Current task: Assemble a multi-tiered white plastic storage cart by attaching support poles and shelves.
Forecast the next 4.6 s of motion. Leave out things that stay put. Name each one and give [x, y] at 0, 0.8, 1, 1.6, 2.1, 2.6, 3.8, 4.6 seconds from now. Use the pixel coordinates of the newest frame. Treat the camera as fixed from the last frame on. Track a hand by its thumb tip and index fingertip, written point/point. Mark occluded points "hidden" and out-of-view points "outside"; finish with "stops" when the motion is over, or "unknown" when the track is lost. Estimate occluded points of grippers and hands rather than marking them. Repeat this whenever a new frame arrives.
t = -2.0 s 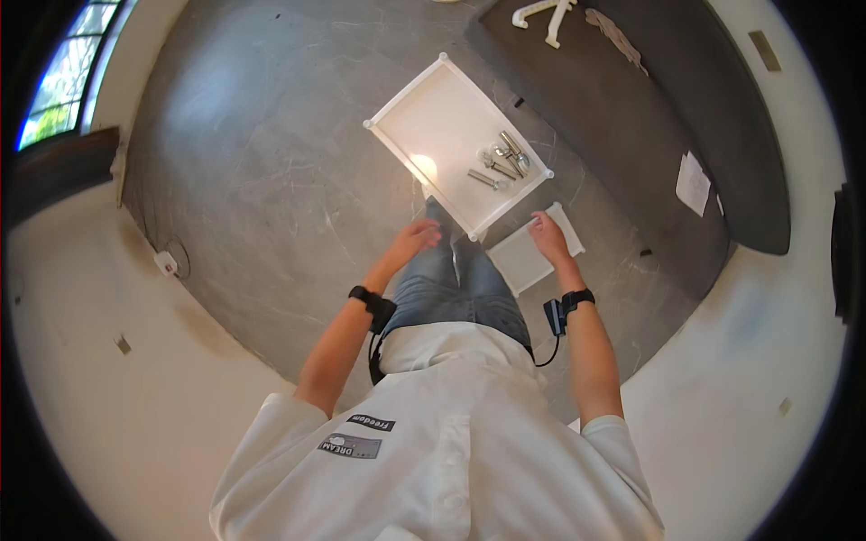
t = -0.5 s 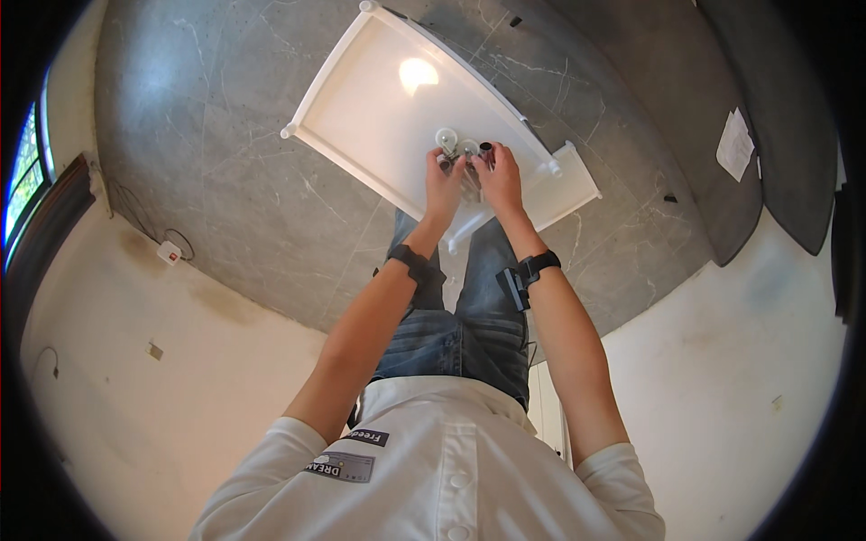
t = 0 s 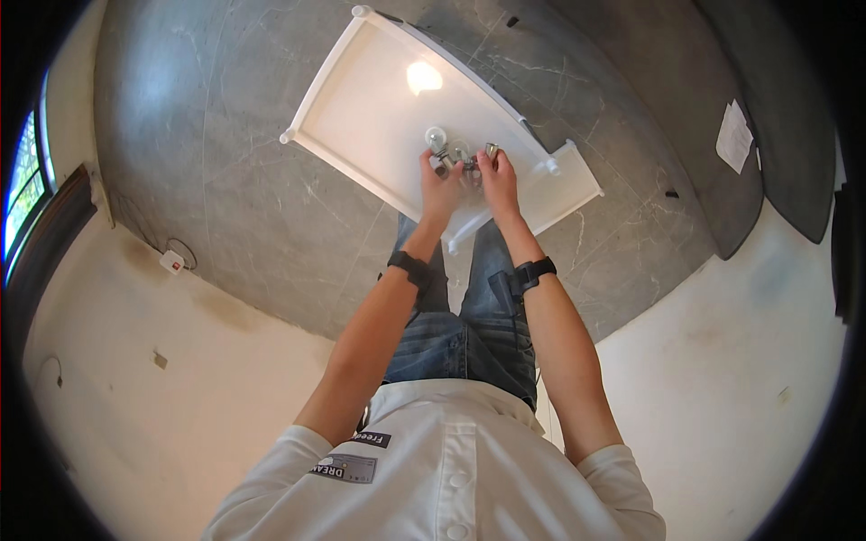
bunch of casters with metal tubes: [480, 157] [470, 159] [468, 161] [497, 176] [630, 225] [677, 183] [715, 128] [728, 138]
caster wheel with metal tube: [437, 150] [445, 152] [445, 155] [456, 186] [420, 229] [424, 216] [651, 28] hidden
left hand: [461, 164]/[439, 150] [463, 171]/[445, 152] [461, 172]/[445, 152] [469, 204]/[453, 172] [422, 237]/[418, 211] [430, 226]/[416, 201] [655, 49]/[635, 18] unknown
right hand: [481, 151]/[480, 160] [476, 157]/[481, 158] [474, 156]/[477, 158] [492, 177]/[492, 168] [650, 223]/[632, 218] [698, 172]/[686, 172] [744, 116]/[742, 121] unknown

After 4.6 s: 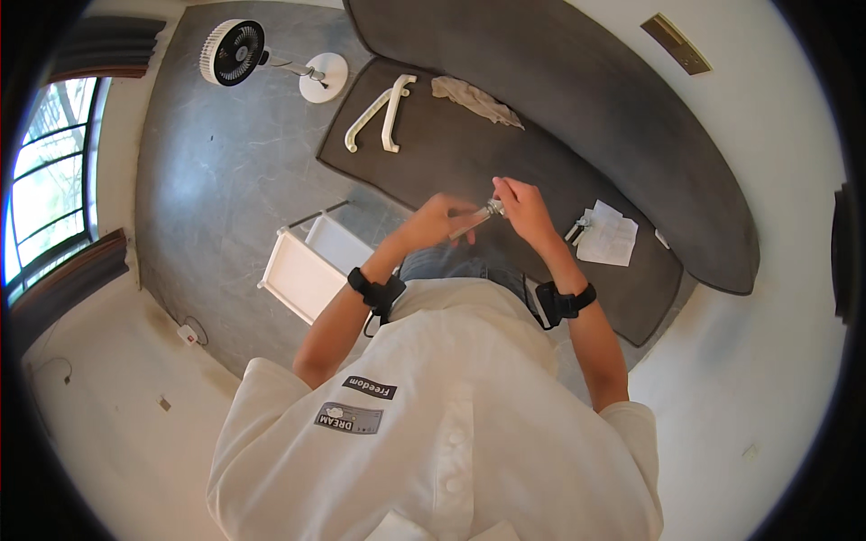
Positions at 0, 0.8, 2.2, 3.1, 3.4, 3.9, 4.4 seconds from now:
caster wheel with metal tube: [478, 218] [497, 248] [509, 241] [497, 198] [544, 172] [523, 146] [523, 146]
left hand: [480, 218]/[482, 220] [504, 274]/[499, 243] [496, 264]/[493, 239] [471, 171]/[492, 168] [385, 247]/[383, 239] [398, 351]/[405, 348] [351, 331]/[358, 326]
right hand: [497, 180]/[500, 200] [534, 207]/[528, 222] [526, 211]/[533, 221] [491, 236]/[493, 228] [536, 189]/[541, 191] [549, 193]/[550, 190] [516, 249]/[515, 250]

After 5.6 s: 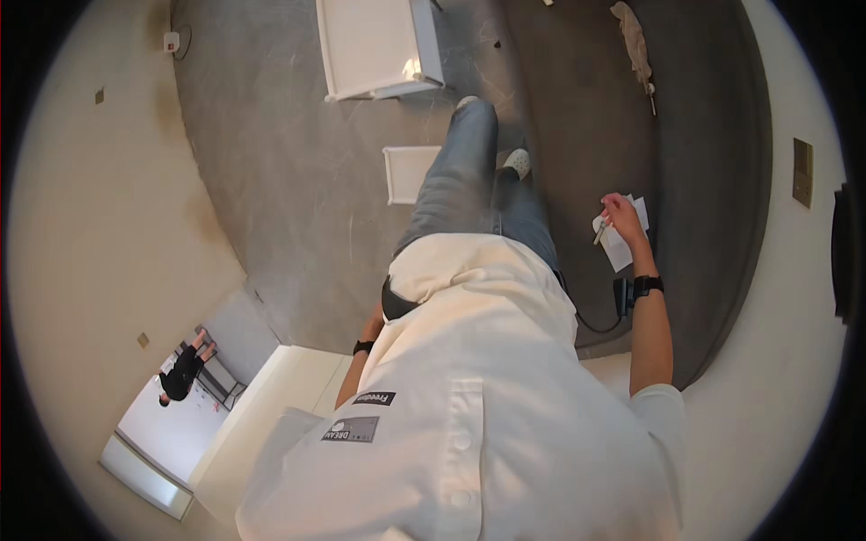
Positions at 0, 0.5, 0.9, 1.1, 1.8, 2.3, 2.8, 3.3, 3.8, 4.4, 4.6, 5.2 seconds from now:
white plastic shelf tray: [411, 174] [411, 174] [411, 174] [411, 174] [411, 174] [411, 174] [411, 174] [411, 174] [431, 174] [436, 181] [438, 186] [406, 206]
left hand: [384, 257]/[390, 254] [318, 272]/[326, 269] [327, 263]/[335, 258] [335, 296]/[341, 294] [320, 299]/[326, 292] [270, 249]/[275, 245] [301, 234]/[308, 232] [327, 220]/[332, 221] [376, 181]/[373, 179] [385, 181]/[384, 172] [386, 183]/[387, 171] [365, 181]/[364, 169]
right hand: [606, 199]/[602, 201] [602, 266]/[598, 265] [536, 314]/[533, 313] [489, 344]/[487, 344] [481, 329]/[481, 326] [483, 363]/[483, 359] [448, 326]/[452, 321] [466, 245]/[471, 241] [475, 200]/[489, 195] [471, 202]/[487, 202] [471, 218]/[489, 217] [448, 242]/[462, 240]

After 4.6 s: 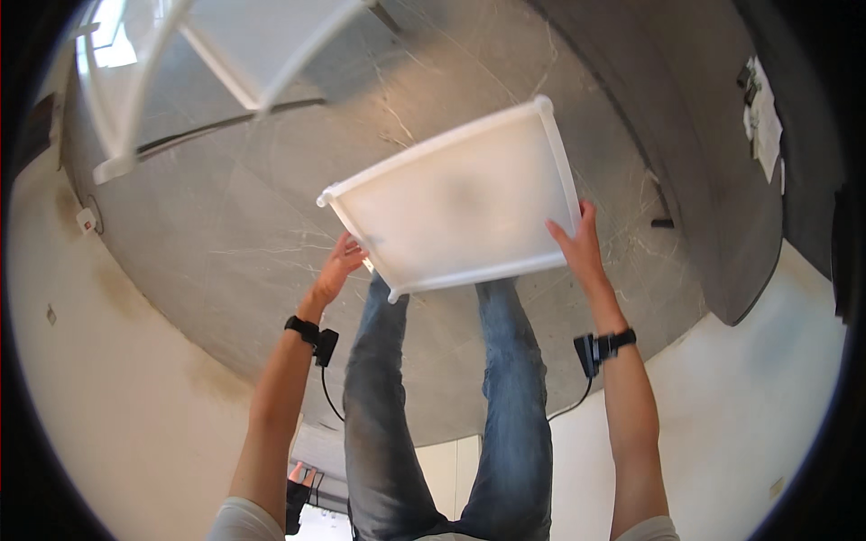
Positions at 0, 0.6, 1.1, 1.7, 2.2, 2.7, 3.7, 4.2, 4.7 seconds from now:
white cart frame with metal poles: [210, 57] [210, 57] [210, 57] [210, 57] [210, 57] [210, 57] [300, 91] [315, 90] [294, 67]
white plastic shelf tray: [456, 203] [414, 284] [294, 298] [234, 87] [230, 35] outside [653, 22] outside outside
left hand: [364, 252]/[356, 230] [325, 271]/[314, 250] [240, 312]/[249, 305] [178, 209]/[184, 193] [143, 110]/[156, 95] outside [208, 85]/[227, 101] stops
right hand: [549, 223]/[576, 202] [545, 297]/[567, 276] [471, 274]/[491, 230] outside [471, 36]/[502, 32] outside/[694, 6] [702, 88]/[687, 111] outside outside

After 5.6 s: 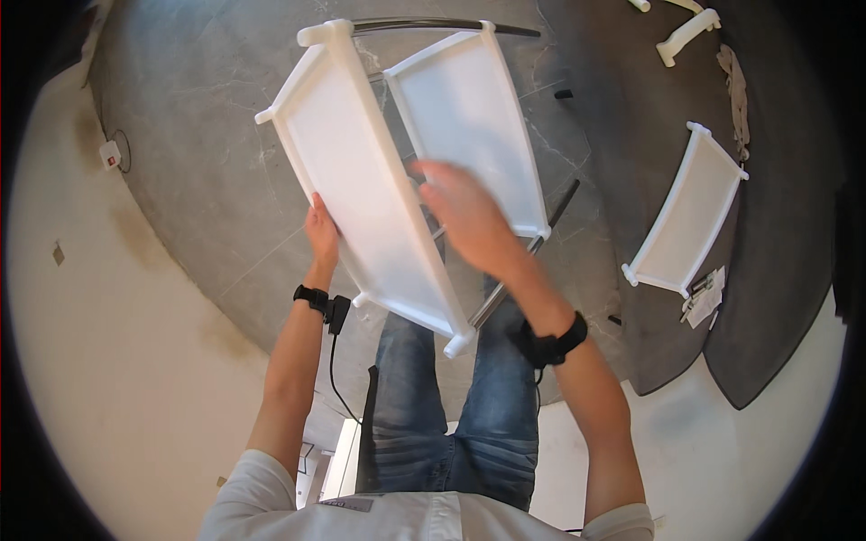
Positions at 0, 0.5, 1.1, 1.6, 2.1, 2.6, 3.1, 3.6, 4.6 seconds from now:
white cart frame with metal poles: [413, 176] [400, 187] [378, 189] [374, 159] [420, 148] [468, 149] [478, 150] [462, 142] [492, 131]
left hand: [316, 195]/[333, 195] [312, 192]/[327, 192] [316, 213]/[327, 207] [311, 191]/[335, 173] [301, 195]/[318, 179] [389, 172]/[384, 165] [412, 182]/[403, 175] [394, 190]/[370, 181] [303, 58]/[266, 52]
right hand: [427, 192]/[434, 164] [498, 179]/[507, 173] [478, 184]/[493, 187] [485, 186]/[505, 171] [526, 158]/[553, 143] [536, 179]/[548, 142] [504, 170]/[503, 132] [490, 168]/[483, 141] [510, 211]/[507, 182]

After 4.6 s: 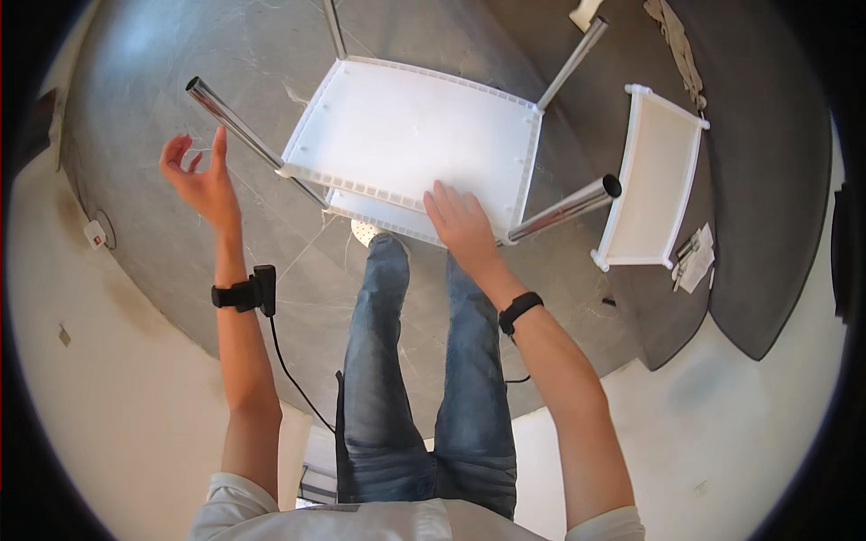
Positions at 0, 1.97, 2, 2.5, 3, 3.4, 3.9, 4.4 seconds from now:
white cart frame with metal poles: [413, 146] [364, 118] [363, 117] [353, 105] [338, 89] stops
white plastic shelf tray: [652, 179] [652, 179] [652, 179] [652, 179] [652, 179] [629, 94] [643, 88] [746, 120]
left hand: [213, 131]/[185, 132] [247, 229]/[262, 241] [248, 229]/[263, 240] [258, 242]/[272, 244] [526, 209]/[510, 210] [599, 186]/[578, 191] [601, 196]/[581, 195] [572, 445]/[388, 395]
right hand: [446, 220]/[435, 193] [483, 118]/[492, 138] [482, 116]/[489, 134] [467, 48]/[479, 65] [645, 61]/[651, 33] [683, 47]/[683, 23] [687, 19]/[679, 12] unknown

